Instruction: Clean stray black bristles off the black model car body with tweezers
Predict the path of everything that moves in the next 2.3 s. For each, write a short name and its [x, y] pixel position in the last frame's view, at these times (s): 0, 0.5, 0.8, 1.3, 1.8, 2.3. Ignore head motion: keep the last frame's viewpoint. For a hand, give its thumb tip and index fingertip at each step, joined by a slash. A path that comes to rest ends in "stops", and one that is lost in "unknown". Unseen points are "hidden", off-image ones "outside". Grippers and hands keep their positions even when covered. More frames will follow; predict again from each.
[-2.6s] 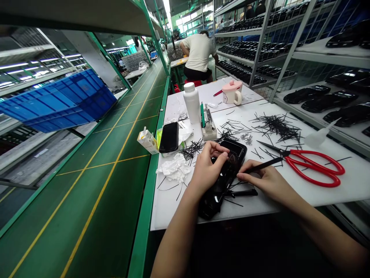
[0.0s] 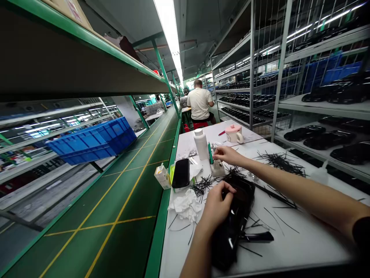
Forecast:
thin small pick: [213, 151] [239, 135] [259, 165] [256, 185] stops
left hand: [228, 195]/[234, 194] [231, 197]/[235, 196] [231, 195]/[236, 195] [233, 194]/[237, 195] [233, 195]/[237, 195] [235, 199]/[239, 196]
right hand: [210, 158]/[211, 157] [233, 136]/[239, 142] [260, 163]/[266, 171] [255, 189]/[260, 197] [254, 192]/[258, 200] [258, 175]/[263, 182]

